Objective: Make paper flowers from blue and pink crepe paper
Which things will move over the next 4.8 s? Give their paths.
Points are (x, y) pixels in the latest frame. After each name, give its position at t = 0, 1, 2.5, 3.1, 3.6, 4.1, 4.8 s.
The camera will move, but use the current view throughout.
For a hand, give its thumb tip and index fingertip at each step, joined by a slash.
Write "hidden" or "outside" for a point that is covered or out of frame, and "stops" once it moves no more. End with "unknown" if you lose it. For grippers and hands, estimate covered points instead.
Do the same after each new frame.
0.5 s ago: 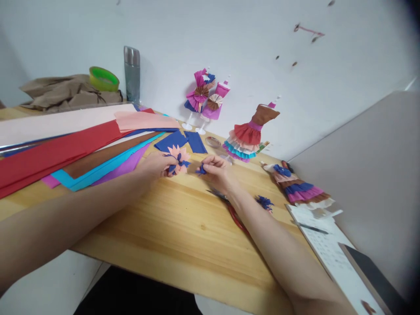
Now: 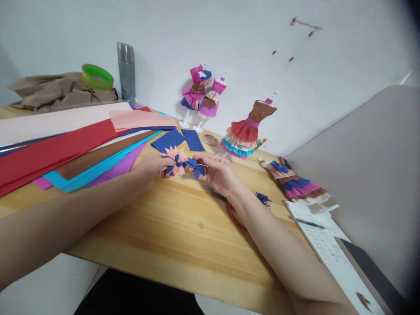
pink and blue paper flower: (175, 162) (187, 166) (185, 166) (177, 163) (179, 166) (179, 169) (180, 174)
blue crepe paper petal piece: (196, 169) (200, 159) (204, 160) (199, 162) (195, 169) (176, 191) (183, 175)
left hand: (176, 164)/(176, 167) (187, 171)/(186, 173) (185, 166)/(190, 171) (179, 167)/(179, 170) (180, 170)/(179, 175) unknown
right hand: (200, 161)/(196, 159) (201, 164)/(197, 150) (205, 156)/(207, 159) (203, 160)/(202, 161) (196, 167)/(196, 160) (184, 185)/(175, 191) (187, 172)/(188, 174)

